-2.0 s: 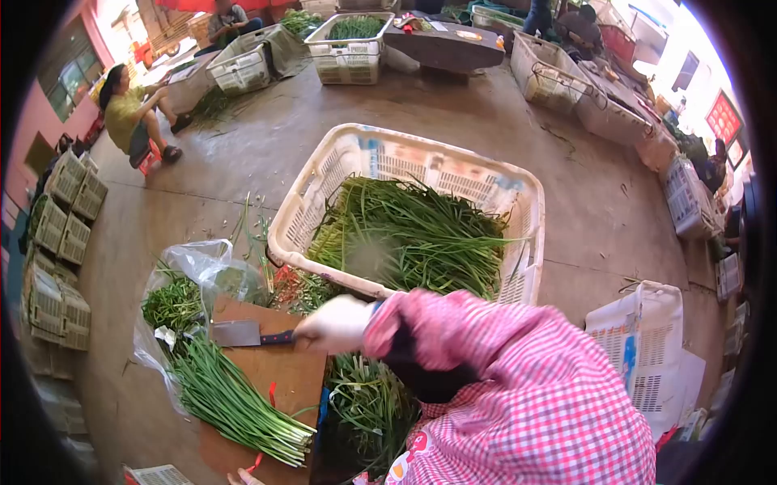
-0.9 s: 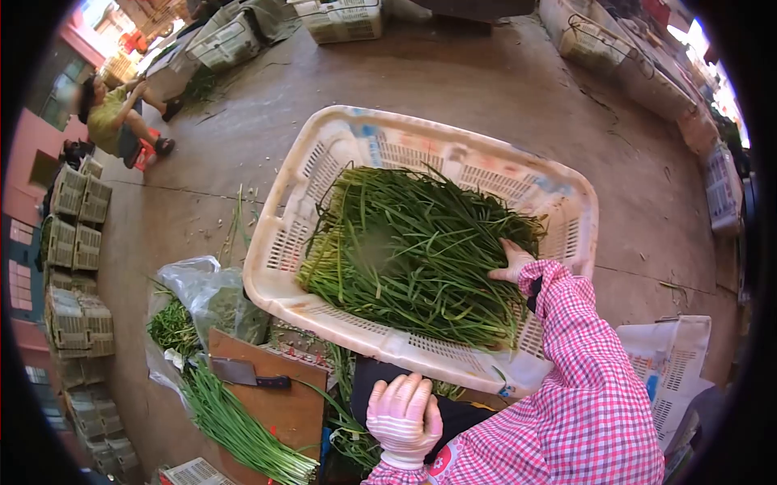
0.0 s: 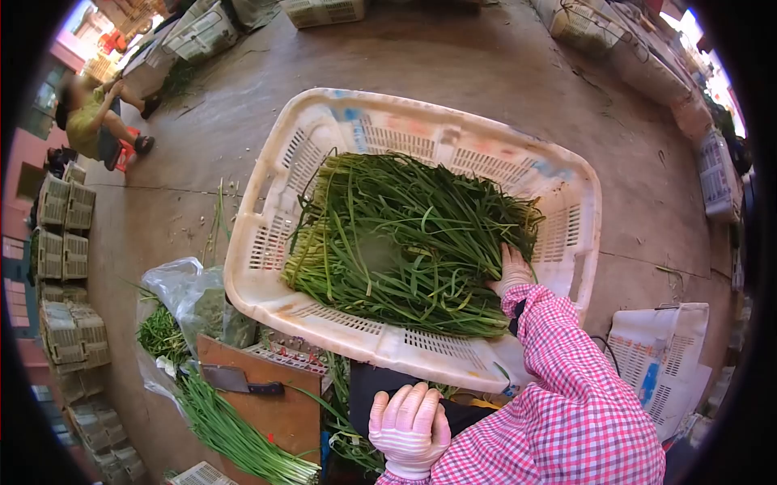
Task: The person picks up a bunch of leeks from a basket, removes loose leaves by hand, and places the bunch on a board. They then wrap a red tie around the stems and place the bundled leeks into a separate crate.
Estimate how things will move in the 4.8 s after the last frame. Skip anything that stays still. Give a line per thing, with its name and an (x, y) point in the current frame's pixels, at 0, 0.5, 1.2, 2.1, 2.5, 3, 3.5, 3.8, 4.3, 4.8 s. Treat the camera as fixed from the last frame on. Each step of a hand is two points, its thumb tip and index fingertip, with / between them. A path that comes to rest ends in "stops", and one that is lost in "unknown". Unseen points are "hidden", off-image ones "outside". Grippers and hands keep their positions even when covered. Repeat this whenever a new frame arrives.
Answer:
bunch of green leeks: hidden (457, 222) (445, 242) (435, 289) (443, 279) (457, 297) (415, 357) (295, 415) (348, 484) outside
left hand: (437, 405)/(435, 393) (432, 403)/(430, 392) (492, 293)/(495, 285) (470, 316)/(491, 308) (478, 314)/(495, 312) (475, 325)/(498, 318) (427, 415)/(466, 383) (353, 479)/(405, 440) outside/(436, 477) outside
right hand: (489, 284)/(507, 241) (501, 275)/(507, 240) (503, 313)/(497, 280) (496, 294)/(496, 282) (500, 319)/(501, 309) (518, 341)/(505, 315) (454, 318)/(451, 311) (496, 328)/(485, 306) (453, 432)/(438, 410) (482, 427)/(481, 418)

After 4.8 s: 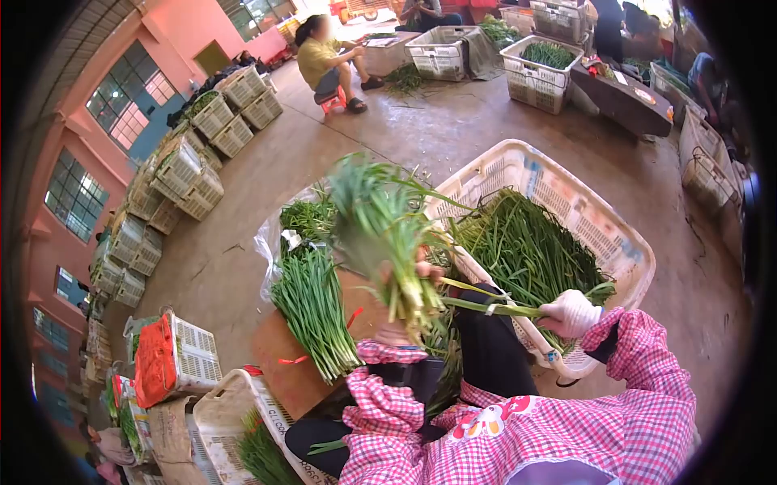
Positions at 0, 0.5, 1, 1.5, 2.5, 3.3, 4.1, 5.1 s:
bunch of green leeks: (382, 236) (326, 262) (390, 295) (294, 246) (283, 336) (284, 450) (262, 457) (258, 449)
left hand: (382, 265)/(424, 252) (350, 323)/(372, 328) (392, 396)/(398, 369) (326, 298)/(312, 277) (304, 348)/(277, 316) (216, 462)/(226, 459) outside/(200, 477) (195, 482)/(198, 477)
right hand: (542, 325)/(544, 318) (468, 327)/(453, 289) (400, 288)/(382, 290) (314, 288)/(306, 269) (296, 350)/(286, 342) (373, 412)/(371, 405) (365, 425)/(358, 419) (376, 418)/(360, 397)

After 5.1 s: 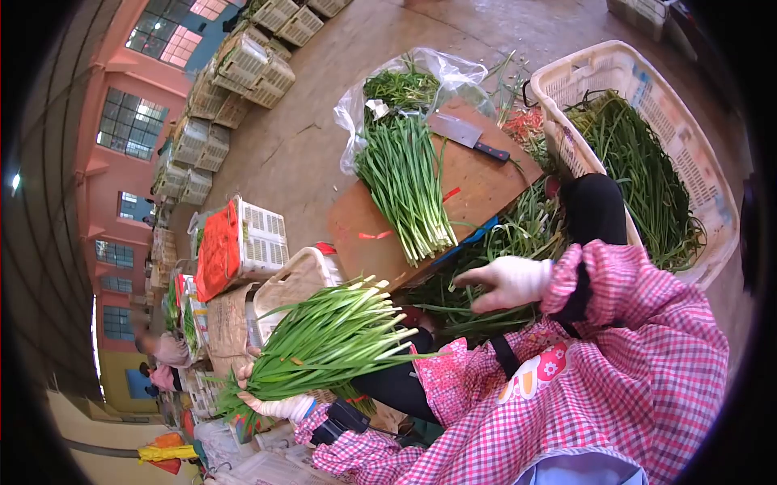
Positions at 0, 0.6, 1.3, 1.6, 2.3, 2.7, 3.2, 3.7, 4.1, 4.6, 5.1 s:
bunch of green leeks: (322, 342) (317, 357) (335, 370) (328, 371) (368, 395) (414, 396) (422, 417) (360, 359) (338, 328) (340, 325) (351, 315)
left hand: (241, 386)/(245, 379) (231, 405)/(234, 398) (242, 409)/(239, 398) (238, 405)/(242, 404) (254, 440)/(269, 441) outside outside (242, 363)/(250, 350) (252, 356)/(258, 341) (246, 365)/(253, 344) (256, 351)/(263, 331)
right hand: (477, 310)/(459, 282) (541, 287)/(531, 274) (470, 347)/(467, 352) (549, 282)/(543, 266) (430, 309)/(413, 312) (459, 260)/(453, 268) (471, 306)/(437, 262) (465, 325)/(435, 357) (537, 275)/(523, 297) (446, 318)/(434, 314) (441, 297)/(429, 311)

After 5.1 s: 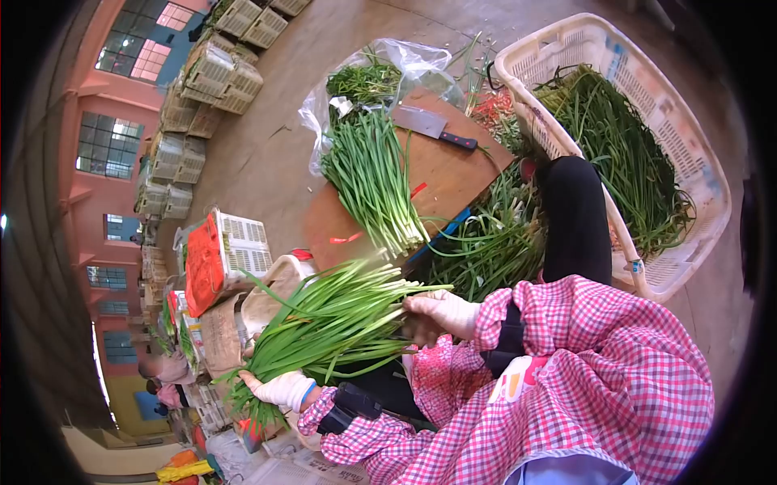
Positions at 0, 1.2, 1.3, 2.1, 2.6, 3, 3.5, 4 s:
bunch of green leeks: (325, 325) (347, 318) (344, 311) (327, 354) (316, 356) (307, 350) (311, 332) (322, 326)
left hand: (238, 369)/(243, 349) (262, 359)/(267, 345) (259, 364)/(265, 345) (242, 400)/(239, 382) (214, 395)/(212, 379) (206, 401)/(202, 380) (217, 394)/(220, 377) (224, 388)/(230, 370)
right hand: (408, 303)/(399, 317) (407, 313)/(400, 296) (408, 288)/(401, 275) (509, 282)/(491, 246) (467, 307)/(466, 300) (448, 307)/(429, 311) (394, 299)/(379, 299) (398, 289)/(389, 285)

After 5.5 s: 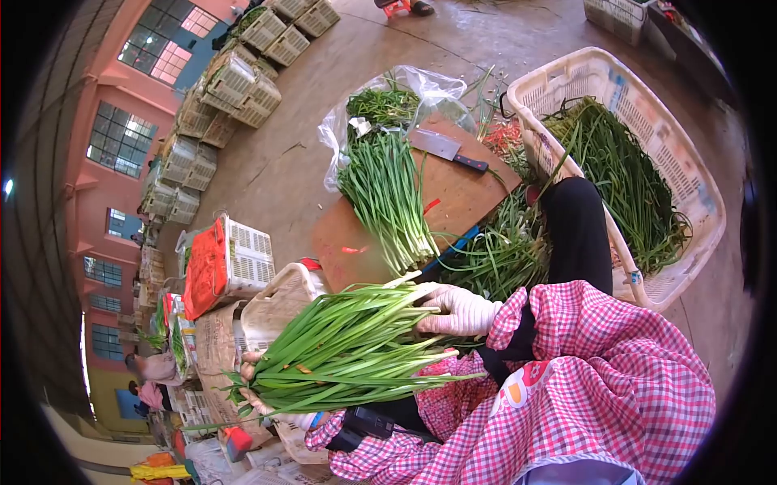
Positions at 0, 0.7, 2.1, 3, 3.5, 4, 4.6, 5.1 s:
bunch of green leeks: (340, 352) (347, 341) (340, 367) (340, 375) (352, 395) (362, 387) (420, 360) (420, 316)
left hand: (263, 368)/(239, 362) (260, 374)/(264, 370) (248, 419)/(247, 410) (255, 430)/(252, 423) (252, 451)/(247, 443) (250, 437)/(252, 434) (263, 383)/(258, 366) (328, 265)/(312, 252)
right hand: (420, 328)/(406, 316) (421, 299)/(416, 297) (437, 283)/(434, 295) (495, 314)/(489, 321) (450, 321)/(436, 306) (467, 345)/(465, 327) (443, 311)/(420, 285) (506, 290)/(495, 266)

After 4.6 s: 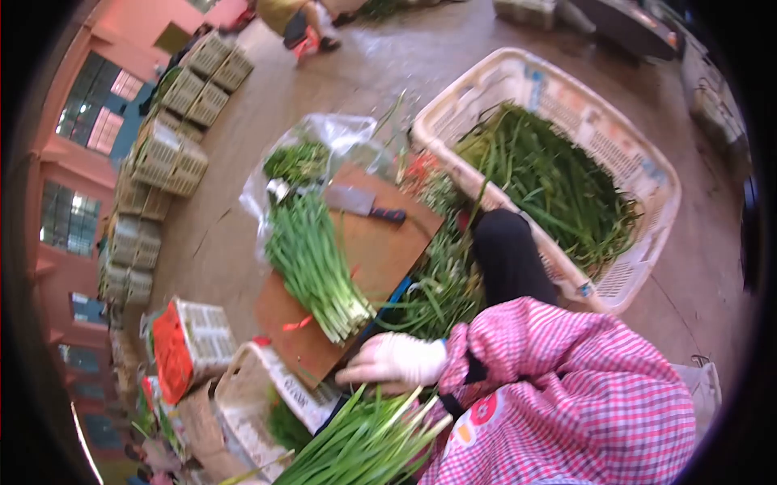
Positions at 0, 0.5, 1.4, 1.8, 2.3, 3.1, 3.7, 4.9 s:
bunch of green leeks: (358, 446) (343, 416) (291, 334) (259, 402) (293, 431) (291, 416) (279, 419) (280, 412)
left hand: outside/(224, 476) (245, 394)/(231, 380) (338, 383)/(289, 361) (302, 431)/(296, 394) (210, 453)/(217, 441) (219, 457)/(226, 447) (219, 471)/(217, 459) (227, 468)/(229, 458)
right hand: (376, 391)/(345, 376) (443, 344)/(427, 323) (330, 390)/(305, 378) (308, 439)/(267, 413) (388, 346)/(394, 352) (361, 373)/(361, 371) (458, 359)/(459, 345) (461, 365)/(454, 352)

